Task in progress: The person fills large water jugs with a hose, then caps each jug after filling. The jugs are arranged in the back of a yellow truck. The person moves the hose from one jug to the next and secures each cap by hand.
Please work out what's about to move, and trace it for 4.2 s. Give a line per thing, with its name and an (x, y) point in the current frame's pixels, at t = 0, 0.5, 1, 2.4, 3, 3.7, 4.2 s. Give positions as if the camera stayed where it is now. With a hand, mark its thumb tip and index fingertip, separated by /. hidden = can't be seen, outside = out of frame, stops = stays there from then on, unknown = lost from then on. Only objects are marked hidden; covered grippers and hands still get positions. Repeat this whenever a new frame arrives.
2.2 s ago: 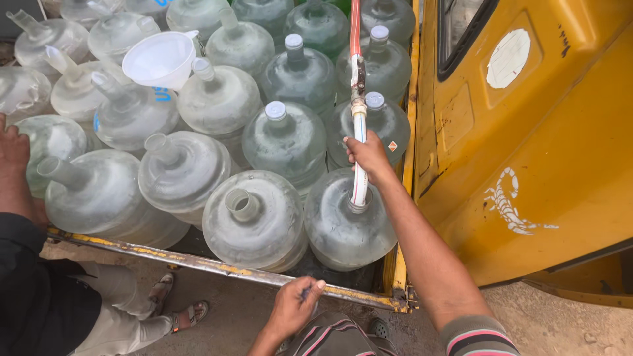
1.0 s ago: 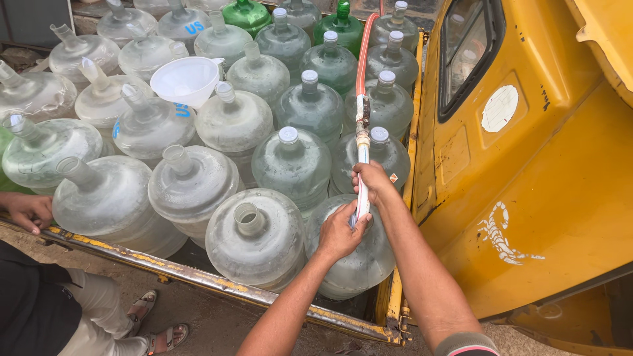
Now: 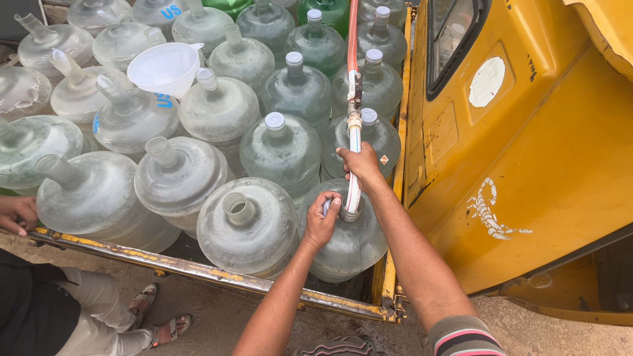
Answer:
white plastic jug cap: (327, 207) (324, 204) (337, 203) (337, 205) (338, 205) (338, 207) (190, 169)
left hand: (339, 198)/(340, 198) (332, 200)/(327, 196) (353, 196)/(349, 190) (355, 199)/(353, 193) (355, 200)/(352, 194) (354, 202)/(352, 196) (171, 160)/(185, 152)

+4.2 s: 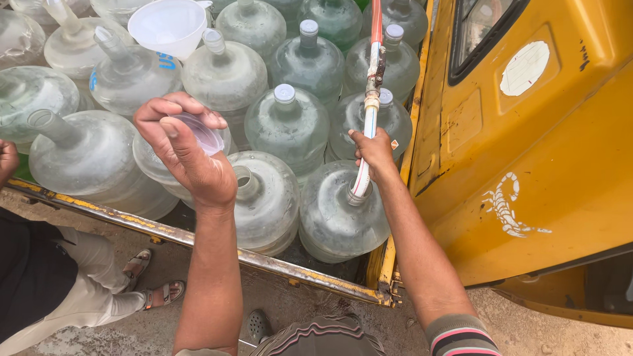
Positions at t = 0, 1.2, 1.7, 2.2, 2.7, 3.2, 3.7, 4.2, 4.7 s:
white plastic jug cap: (198, 135) (345, 189) (346, 188) (346, 188) (345, 188) (345, 188) (327, 189) (331, 186) (333, 193)
left hand: (178, 123)/(193, 116) (366, 186)/(361, 176) (366, 186)/(361, 175) (366, 185)/(362, 176) (365, 185)/(359, 176) (364, 187)/(360, 178) (334, 182)/(330, 175) (339, 181)/(342, 178) (330, 178)/(339, 177)

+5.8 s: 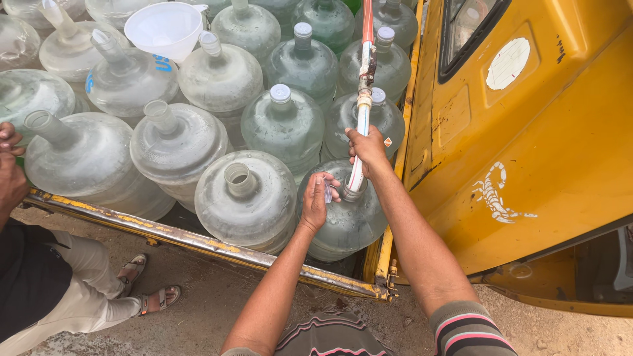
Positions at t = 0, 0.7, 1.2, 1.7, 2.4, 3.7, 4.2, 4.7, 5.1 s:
orange and white hose with valve: (364, 99) (361, 97) (367, 86) (291, 50) (281, 96) (270, 94) (267, 91) (283, 96) (287, 95)
white plastic jug cap: (326, 192) (298, 230) (334, 214) hidden hidden (354, 182) stops
left hand: (318, 175)/(333, 175) (306, 225)/(305, 221) (346, 211)/(333, 197) (96, 140)/(115, 129) (7, 129)/outside outside outside (235, 162)/(237, 156) (265, 164)/(263, 153)
right hand: (346, 129)/(354, 132) (344, 128)/(352, 130) (353, 117)/(359, 120) (266, 71)/(269, 79) (256, 129)/(269, 132) (282, 114)/(290, 118) (276, 112)/(290, 116) (278, 115)/(288, 117) (266, 121)/(289, 118)

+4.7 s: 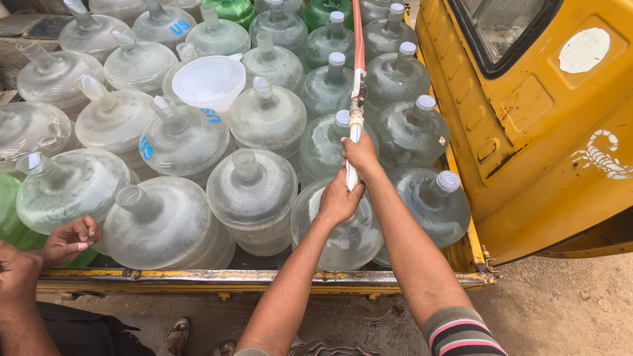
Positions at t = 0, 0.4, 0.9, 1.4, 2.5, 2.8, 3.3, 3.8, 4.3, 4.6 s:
left hand: (338, 188)/(334, 182) (357, 184)/(346, 175) (362, 183)/(351, 181) stops

